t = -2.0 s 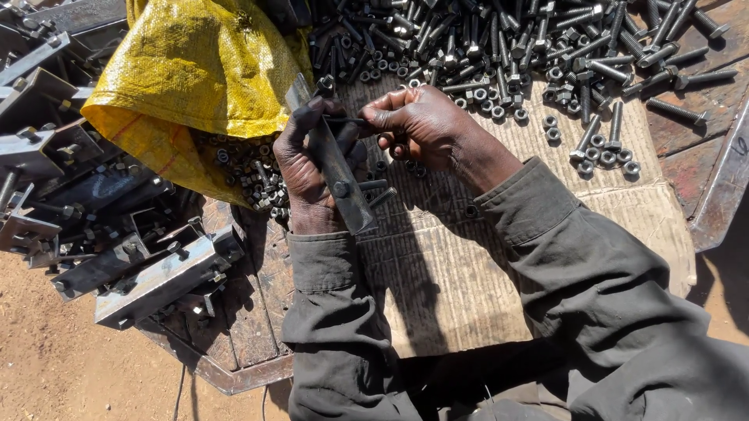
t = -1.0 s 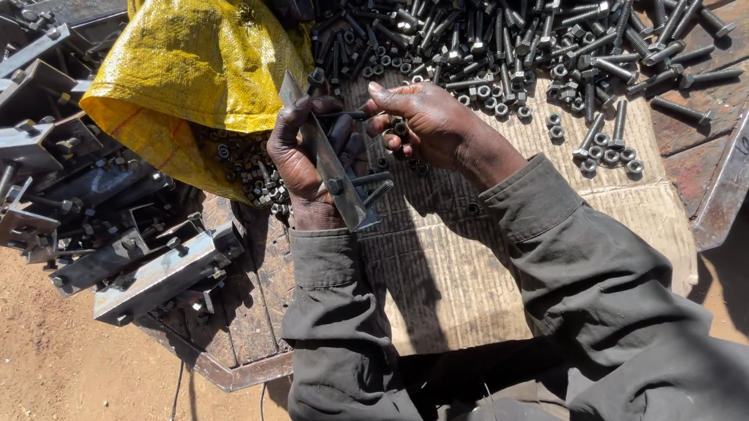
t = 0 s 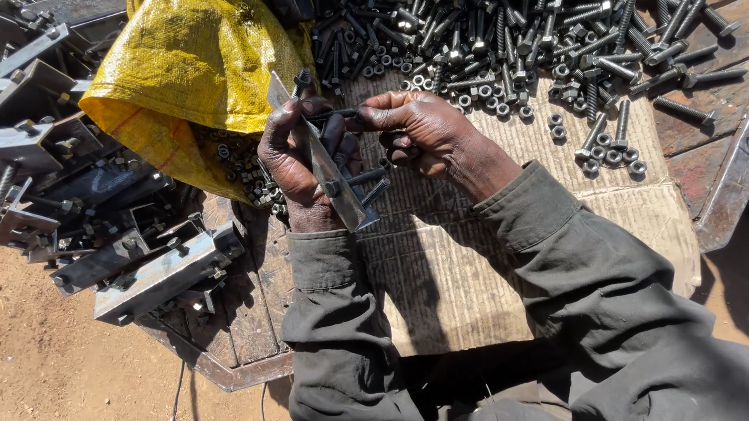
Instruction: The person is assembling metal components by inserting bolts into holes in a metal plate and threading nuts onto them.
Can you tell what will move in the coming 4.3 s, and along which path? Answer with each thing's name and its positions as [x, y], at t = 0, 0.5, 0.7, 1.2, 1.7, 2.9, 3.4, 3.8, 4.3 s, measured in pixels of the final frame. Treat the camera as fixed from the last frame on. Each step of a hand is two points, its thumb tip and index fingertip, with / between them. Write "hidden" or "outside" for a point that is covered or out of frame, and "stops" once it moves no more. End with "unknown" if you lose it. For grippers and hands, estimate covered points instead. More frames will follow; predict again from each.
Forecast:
steel angle bracket with bolts: [322, 154] [325, 154] [324, 154] [331, 156] [318, 157] [342, 140] [347, 97] [288, 112] [272, 121]
left hand: [297, 101]/[302, 97] [303, 98]/[306, 98] [301, 98]/[310, 94] [308, 102]/[324, 104] [288, 106]/[305, 76] [313, 85]/[315, 93] [347, 95]/[361, 85] [301, 88]/[306, 87] [279, 99]/[276, 110]
right hand: [363, 111]/[364, 110] [354, 115]/[363, 111] [356, 109]/[360, 112] [372, 68]/[371, 117] [362, 79]/[369, 121] [344, 115]/[362, 142] [367, 77]/[363, 97] [386, 105]/[377, 115] [338, 116]/[341, 120]

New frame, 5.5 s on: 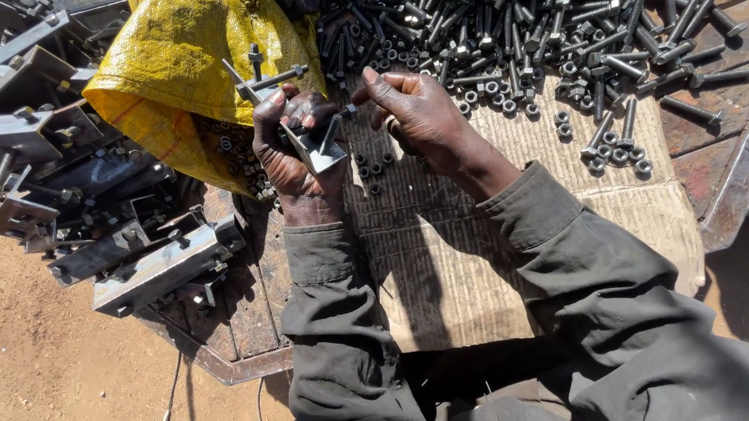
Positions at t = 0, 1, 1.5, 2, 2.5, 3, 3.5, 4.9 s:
handful of steel hex nuts: [394, 129] [415, 97] [424, 83] [407, 102] [388, 123] hidden hidden hidden
left hand: [277, 99]/[280, 101] [281, 98]/[279, 109] [290, 81]/[286, 86] [264, 84]/[297, 77] [282, 86]/[291, 68] [282, 89]/[303, 69] [288, 74]/[309, 76] [288, 91]/[301, 81]
right hand: [361, 75]/[364, 122] [352, 84]/[378, 128] [420, 58]/[410, 62] [363, 123]/[358, 112] [350, 146]/[333, 114] [346, 144]/[343, 131] [347, 109]/[374, 146] [346, 130]/[342, 96]

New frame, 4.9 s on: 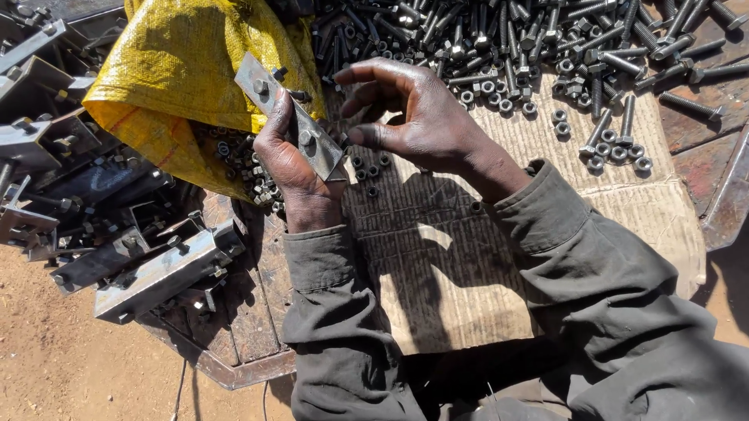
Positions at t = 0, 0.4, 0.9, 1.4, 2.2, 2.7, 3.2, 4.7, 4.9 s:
steel angle bracket with bolts: [290, 117] [292, 116] [253, 132] [85, 276] [98, 279] stops
steel angle bracket with bolts: hidden hidden hidden hidden hidden hidden [323, 11] [333, 128] [338, 129]
handful of steel hex nuts: hidden hidden hidden hidden hidden hidden [365, 143] [396, 111] hidden
left hand: [285, 93]/[298, 82] [288, 90]/[296, 73] [242, 123]/[235, 118] [94, 240]/[41, 282] [344, 95]/[320, 72] unknown
right hand: [343, 130]/[338, 96] [342, 121]/[345, 110] [357, 98]/[368, 114] [353, 114]/[371, 130] [364, 159]/[356, 153] [366, 176]/[371, 176] [378, 161]/[366, 154] [365, 73]/[363, 84] [372, 77]/[370, 93]

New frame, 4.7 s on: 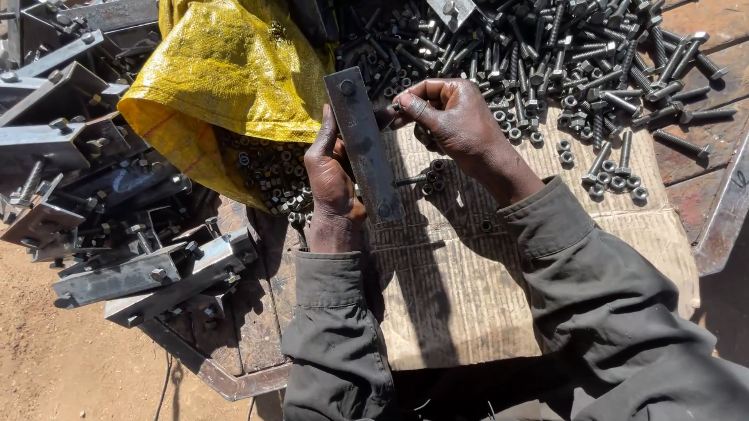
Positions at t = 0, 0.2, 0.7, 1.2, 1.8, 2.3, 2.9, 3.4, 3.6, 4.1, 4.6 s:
steel angle bracket with bolts: [365, 146] [369, 147] [360, 145] [345, 144] [348, 144] [347, 144] [351, 144] [333, 131] [317, 140] stops
handful of steel hex nuts: [424, 134] hidden hidden hidden hidden hidden [447, 116] [433, 140] hidden hidden hidden
left hand: [329, 105]/[387, 108] [329, 107]/[384, 112] [325, 108]/[364, 110] [317, 112]/[350, 114] [320, 111]/[353, 111] [319, 111]/[351, 115] [316, 111]/[345, 109] [311, 116]/[320, 99] [289, 116]/[308, 105] [287, 116]/[300, 101] [288, 115]/[308, 113]
right hand: [398, 99]/[395, 108] [402, 102]/[398, 116] [394, 97]/[401, 127] [401, 82]/[394, 126] [399, 82]/[391, 110] [396, 87]/[390, 121] [428, 81]/[423, 92] [403, 99]/[396, 113] [397, 123]/[390, 119] [385, 144]/[398, 136] [398, 92]/[397, 138]

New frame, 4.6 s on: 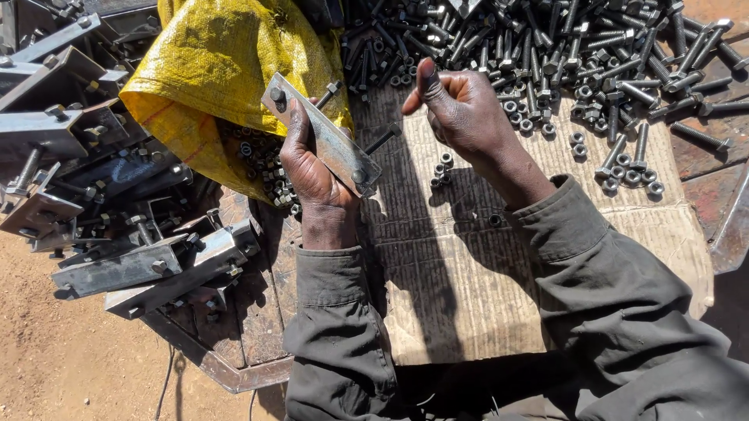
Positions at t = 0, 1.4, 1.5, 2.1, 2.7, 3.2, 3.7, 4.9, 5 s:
steel angle bracket with bolts: [322, 133] [318, 136] [320, 135] [342, 120] [377, 142] [381, 143] [387, 145] [375, 145] [371, 145]
left hand: [292, 103]/[313, 101] [277, 103]/[310, 106] [286, 102]/[314, 105] [374, 107]/[342, 94] [379, 127]/[340, 76] [388, 135]/[362, 68] [391, 140]/[372, 66] [374, 136]/[409, 106] [373, 137]/[406, 110]
right hand: [408, 79]/[406, 128] [395, 95]/[382, 133] [394, 94]/[384, 131] [374, 166]/[391, 168] [468, 54]/[446, 58] [419, 81]/[425, 77] [413, 81]/[417, 76] [417, 65]/[407, 84] [424, 56]/[416, 90]

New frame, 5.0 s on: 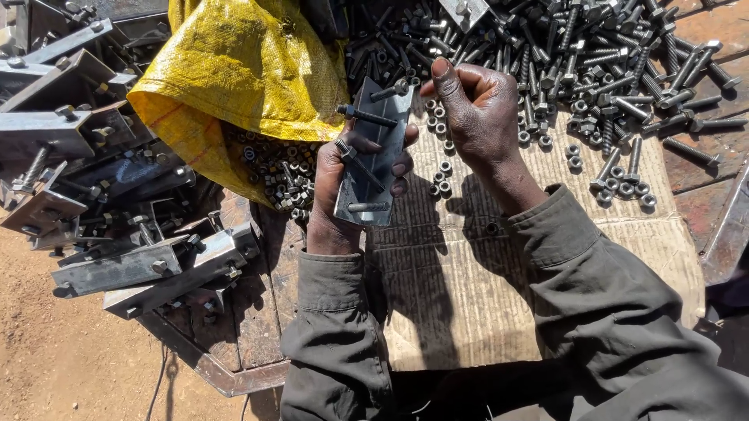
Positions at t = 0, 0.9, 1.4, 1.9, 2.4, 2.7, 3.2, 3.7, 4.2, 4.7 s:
steel angle bracket with bolts: [373, 152] [368, 146] [330, 142] [330, 142] [329, 142] [331, 145] [289, 162] [73, 248] [82, 254] [67, 257]
left hand: [375, 144]/[408, 119] [356, 123]/[367, 103] [323, 128]/[282, 88] [337, 128]/[293, 87] [326, 131]/[286, 89] [326, 132]/[280, 88] [277, 140]/[190, 125] [71, 219]/[29, 245] [121, 226]/[65, 248] [385, 140]/[358, 116]
right hand: [426, 68]/[418, 100] [453, 72]/[445, 62] [380, 175]/[370, 153] [374, 148]/[384, 158] [373, 164]/[371, 122] [377, 144]/[379, 130] [387, 128]/[400, 135] [381, 139]/[385, 144] [450, 70]/[453, 72] [454, 29]/[496, 0]

